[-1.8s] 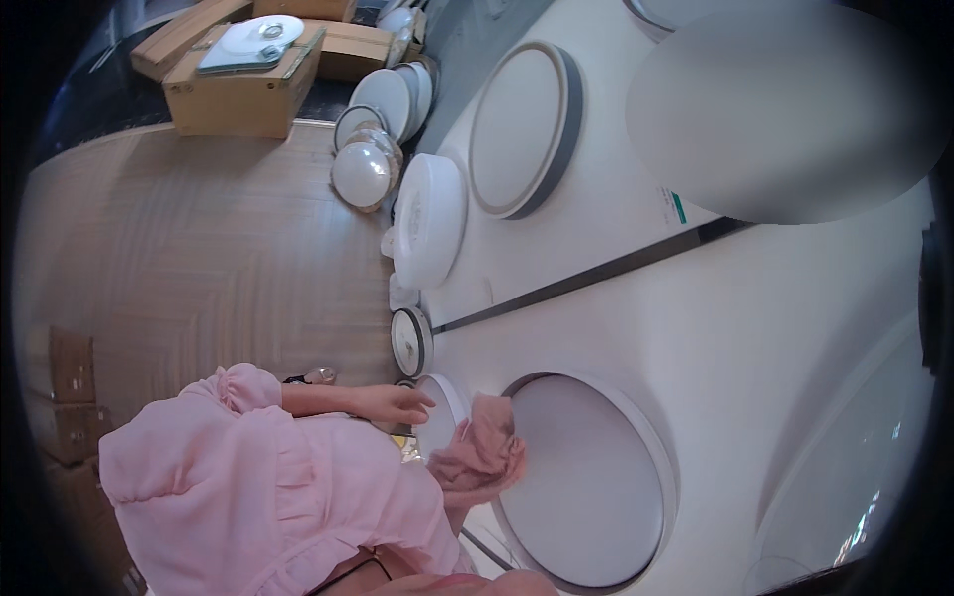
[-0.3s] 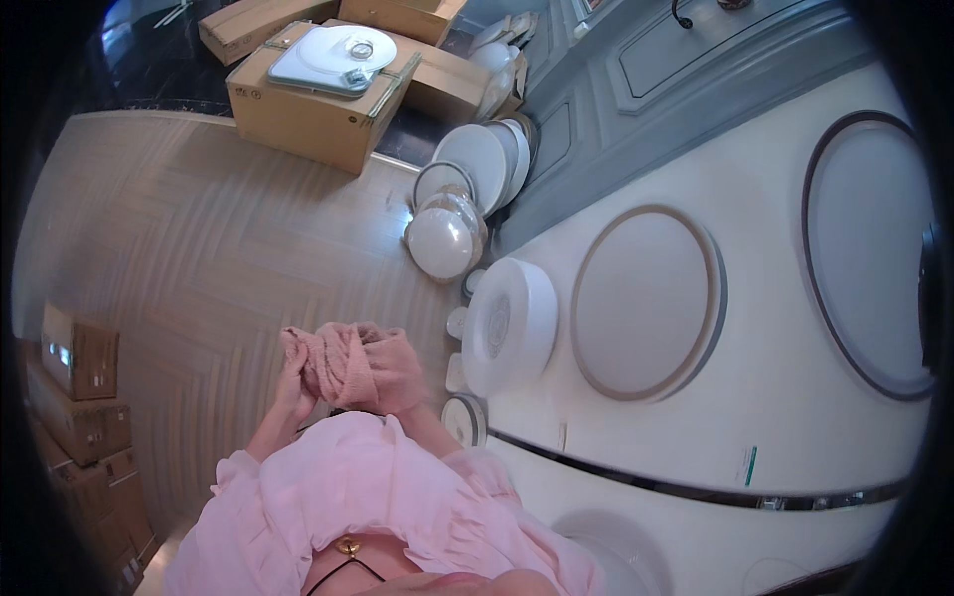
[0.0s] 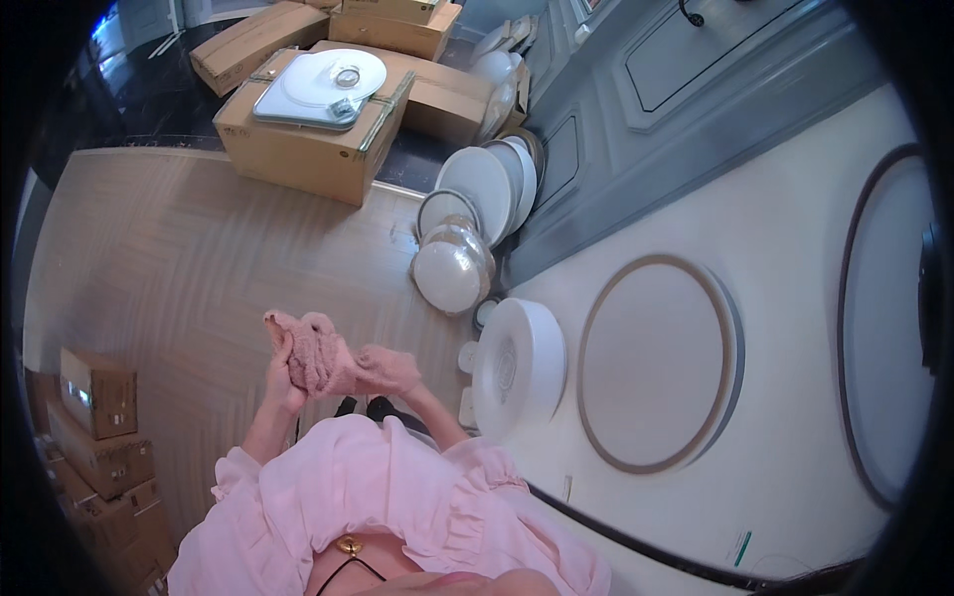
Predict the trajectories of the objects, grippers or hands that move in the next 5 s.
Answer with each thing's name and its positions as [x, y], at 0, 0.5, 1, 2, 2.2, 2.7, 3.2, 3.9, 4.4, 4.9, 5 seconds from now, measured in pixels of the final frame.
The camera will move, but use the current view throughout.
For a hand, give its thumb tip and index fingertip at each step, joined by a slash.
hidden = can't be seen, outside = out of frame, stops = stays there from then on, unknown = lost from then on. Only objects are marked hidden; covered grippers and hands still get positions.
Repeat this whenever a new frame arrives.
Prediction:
pink cleaning cloth: [316, 356] [363, 289] [360, 200] [260, 131] [255, 119] [231, 111] [159, 120] [121, 136] [116, 99] [118, 86] [114, 87]
left hand: [289, 332]/[299, 318] [364, 289]/[379, 292] [316, 186]/[322, 193] [246, 148]/[242, 148] [232, 143]/[227, 144] [189, 142]/[187, 145] [135, 142]/[135, 147] [116, 131]/[119, 133] [121, 90]/[121, 93] [116, 85]/[114, 83] [114, 88]/[113, 88]
right hand: [359, 378]/[365, 362] [363, 316]/[364, 298] [388, 205]/[391, 203] [280, 101]/[269, 114] [283, 86]/[273, 97] [255, 84]/[249, 95] [182, 91]/[181, 111] [126, 131]/[124, 137] [122, 101]/[116, 99] [122, 84]/[119, 89] [119, 82]/[116, 85]

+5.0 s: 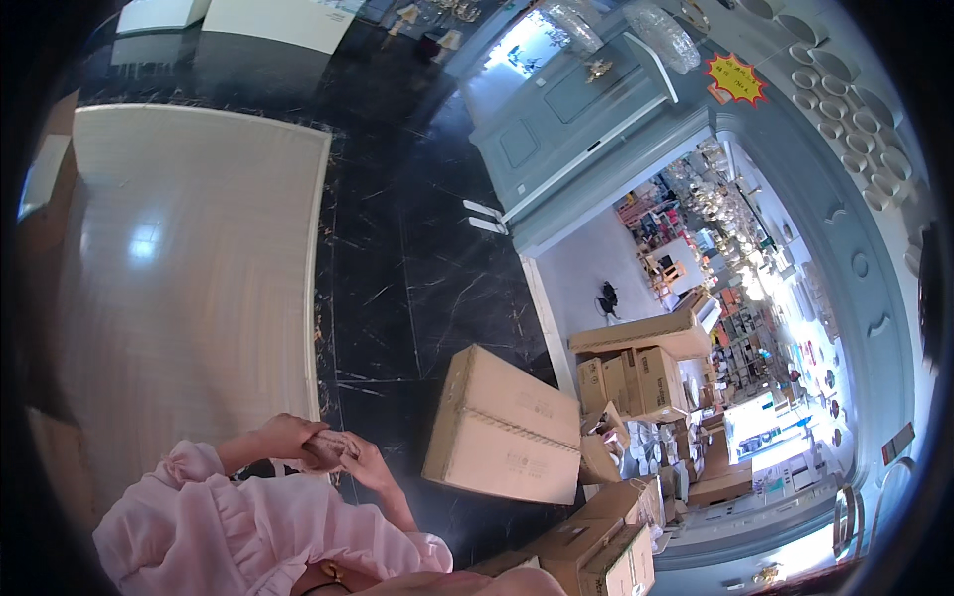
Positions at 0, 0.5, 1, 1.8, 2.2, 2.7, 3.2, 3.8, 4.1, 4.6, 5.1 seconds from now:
pink cleaning cloth: [326, 448] [419, 324] [472, 273] [514, 199] [553, 181] [570, 183] [596, 167] [658, 116] [663, 107] [634, 129] [581, 160]
left hand: [322, 464]/[325, 432] [410, 328]/[409, 321] [488, 283]/[490, 278] [528, 208]/[532, 208] [530, 196]/[529, 197] [532, 188]/[529, 189] [543, 168]/[540, 168] [576, 154]/[574, 148] [580, 159]/[577, 154] [574, 162]/[573, 159] [553, 163]/[551, 162]
right hand: [342, 457]/[336, 437] [396, 374]/[401, 364] [463, 292]/[466, 283] [506, 210]/[503, 210] [557, 172]/[556, 178] [571, 177]/[572, 182] [597, 162]/[599, 164] [635, 128]/[640, 127] [631, 128]/[636, 127] [616, 136]/[622, 135] [574, 159]/[577, 160]

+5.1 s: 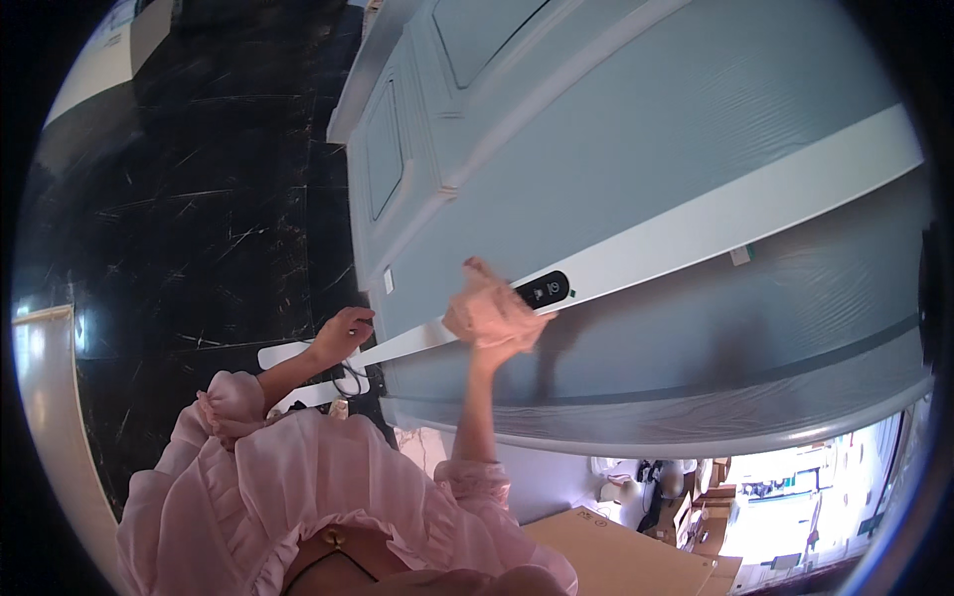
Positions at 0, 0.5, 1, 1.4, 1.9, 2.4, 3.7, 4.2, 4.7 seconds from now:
pink cleaning cloth: [487, 308] [462, 320] [427, 353] [392, 369] [364, 370] [354, 370] [356, 393] [336, 380] [356, 383]
left hand: [367, 331]/[370, 314] [277, 361]/[278, 351] [263, 427]/[265, 424] [264, 433]/[266, 434] [280, 451]/[282, 448] [297, 424]/[298, 422] [302, 412]/[306, 407] [301, 407]/[306, 402] [302, 403]/[308, 398]
right hand: [447, 325]/[471, 308] [500, 323]/[523, 299] [438, 353]/[450, 351] [393, 364]/[405, 362] [364, 364]/[374, 360] [356, 360]/[368, 357] [356, 379]/[363, 375] [334, 391]/[335, 388] [349, 395]/[354, 385]

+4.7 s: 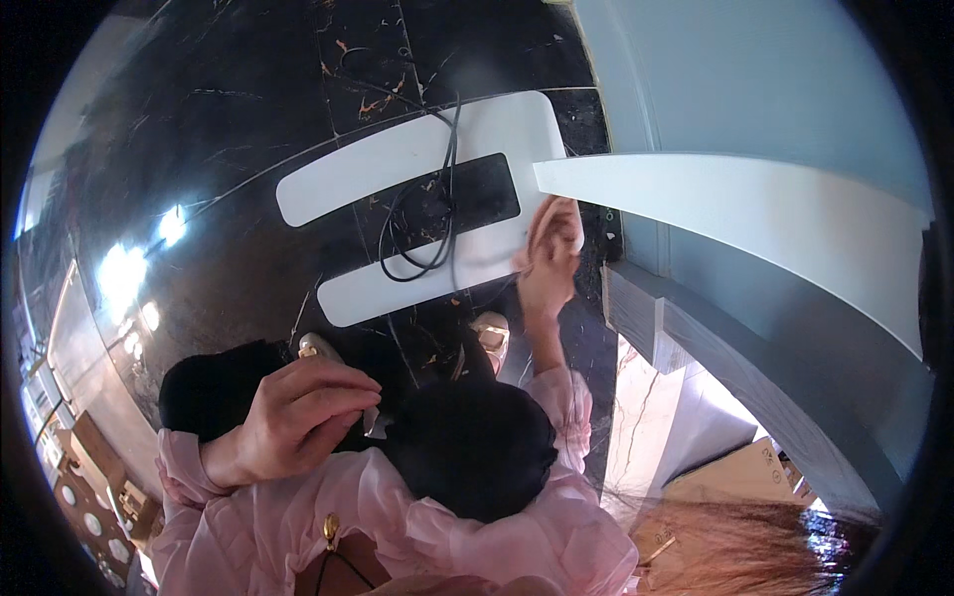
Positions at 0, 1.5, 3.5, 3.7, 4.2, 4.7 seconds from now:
pink cleaning cloth: [549, 229] [524, 215] [359, 270] [376, 259] [420, 136] [266, 254]
black power cord: [420, 221] [420, 221] [326, 255] [347, 248] [547, 108] [547, 108]
left hand: [353, 410]/[372, 398] [344, 428]/[356, 414] [376, 472]/[387, 445] [368, 477]/[382, 450] [361, 472]/[378, 447] [336, 461]/[346, 430]
right hand: [528, 259]/[541, 233] [501, 228]/[516, 204] [352, 298]/[351, 277] [365, 246]/[373, 238] [412, 140]/[424, 107] [279, 268]/[269, 257]

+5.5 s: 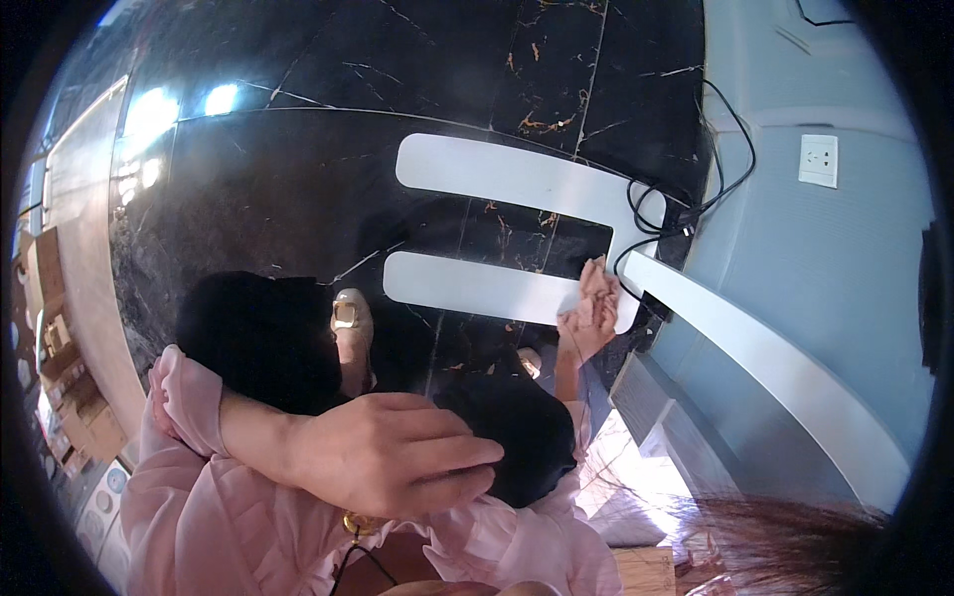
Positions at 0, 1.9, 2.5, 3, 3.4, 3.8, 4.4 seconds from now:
pink cleaning cloth: [593, 294] [548, 285] [376, 279] [598, 175] [421, 126] [409, 172] [518, 468]
left hand: [453, 484]/[485, 471] [460, 488]/[489, 474] [463, 482]/[493, 464] [462, 482]/[493, 460] [466, 472]/[494, 444] [507, 407]/[526, 376] [386, 492]/[377, 490]
right hand: [582, 307]/[598, 287] [547, 296]/[548, 282] [392, 294]/[391, 281] [565, 192]/[583, 168] [409, 171]/[409, 138] [419, 197]/[421, 172] [543, 479]/[543, 456]

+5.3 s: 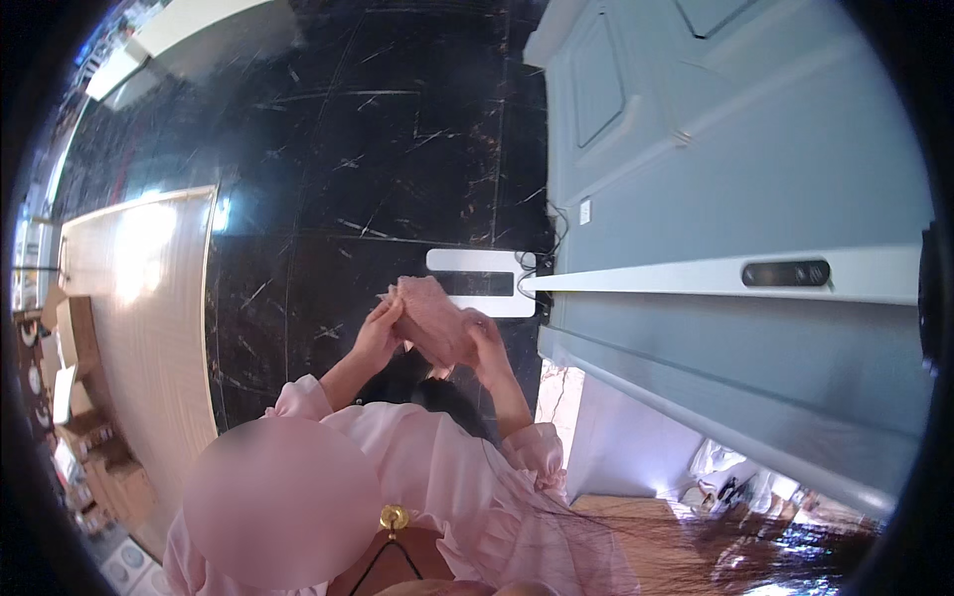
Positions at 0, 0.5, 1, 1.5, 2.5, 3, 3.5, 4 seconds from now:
pink cleaning cloth: [432, 319] [314, 304] [220, 287] [227, 230] [222, 25] [198, 24] [183, 24] hidden
left hand: [396, 300]/[406, 296] [282, 299]/[294, 291] [195, 290]/[204, 279] [207, 229]/[216, 222] [176, 29]/[187, 24] unknown
right hand: [466, 327]/[469, 316] [543, 338]/[547, 338] unknown

